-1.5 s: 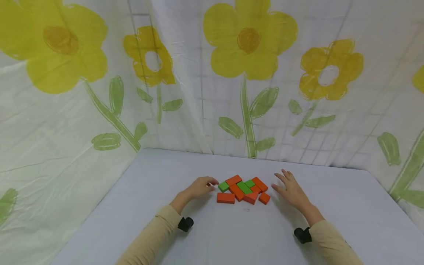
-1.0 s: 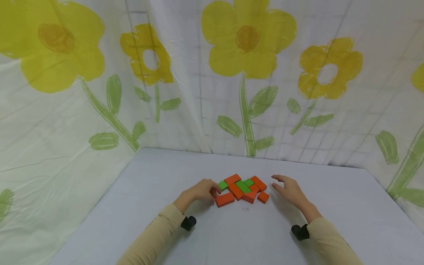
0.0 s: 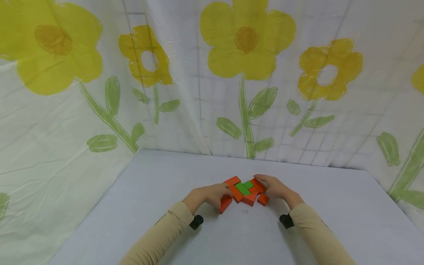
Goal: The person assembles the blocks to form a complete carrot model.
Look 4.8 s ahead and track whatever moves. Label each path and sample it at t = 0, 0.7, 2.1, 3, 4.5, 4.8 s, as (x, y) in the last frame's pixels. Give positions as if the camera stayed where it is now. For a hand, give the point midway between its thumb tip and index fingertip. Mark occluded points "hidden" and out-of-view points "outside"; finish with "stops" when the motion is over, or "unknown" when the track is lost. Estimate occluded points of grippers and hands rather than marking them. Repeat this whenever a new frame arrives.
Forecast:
orange rectangular block: (226, 203) (231, 218) (234, 220) stops
orange rectangular block: (259, 185) (259, 185) (267, 192) (246, 220) stops
left hand: (225, 206) (230, 218) (232, 219) stops
right hand: (259, 186) (258, 185) (264, 194) (242, 221) (232, 194) (232, 195)

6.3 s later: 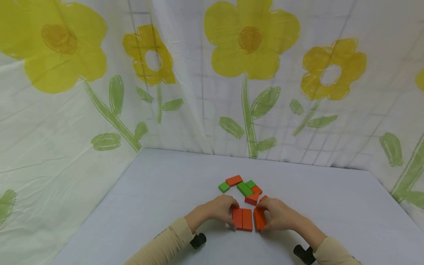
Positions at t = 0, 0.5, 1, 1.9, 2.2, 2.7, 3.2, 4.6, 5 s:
orange square block: (264, 198) (264, 198) (264, 198) (265, 200) (268, 198) (254, 226) (244, 239) (243, 235) (243, 235)
right hand: (255, 221) (253, 222) (252, 222) (263, 202) (264, 201) (249, 228) (239, 241) (246, 224) (257, 188)

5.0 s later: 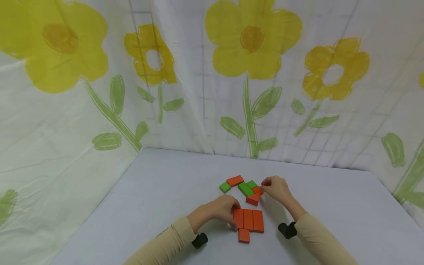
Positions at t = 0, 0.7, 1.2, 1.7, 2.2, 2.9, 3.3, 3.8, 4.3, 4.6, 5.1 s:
orange square block: (258, 190) (261, 190) (262, 189) (272, 193) (265, 220) (256, 239) (255, 237) stops
right hand: (258, 188) (260, 188) (261, 192) (271, 196) (263, 223) (253, 242) (252, 241) (251, 213) (237, 179) (234, 181) (237, 176)

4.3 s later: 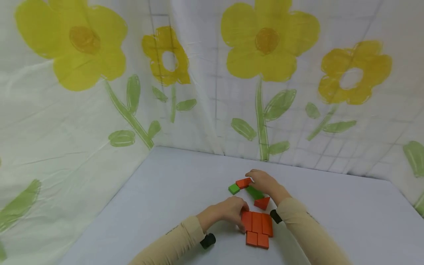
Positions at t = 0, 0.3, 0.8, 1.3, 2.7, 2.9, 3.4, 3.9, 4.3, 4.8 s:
orange rectangular block: (244, 183) (243, 183) (246, 177) (263, 201) (258, 255) (258, 253) stops
right hand: (246, 181) (243, 183) (247, 178) (263, 205) (256, 259) stops

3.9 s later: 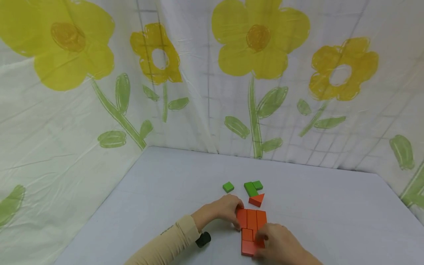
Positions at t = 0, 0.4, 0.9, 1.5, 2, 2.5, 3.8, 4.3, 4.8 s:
orange triangular block: (257, 200) (257, 200) (257, 199) (257, 201) (259, 202) (260, 242) (255, 258) stops

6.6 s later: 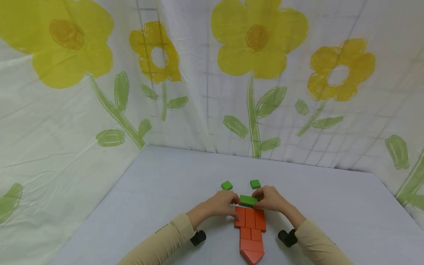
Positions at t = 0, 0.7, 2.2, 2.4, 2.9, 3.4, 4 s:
green square block: (227, 185) (227, 185) (226, 185) (230, 188) (239, 193) stops
right hand: (250, 204) (249, 202) (226, 187) (229, 188) (236, 193) (238, 194) (239, 190)

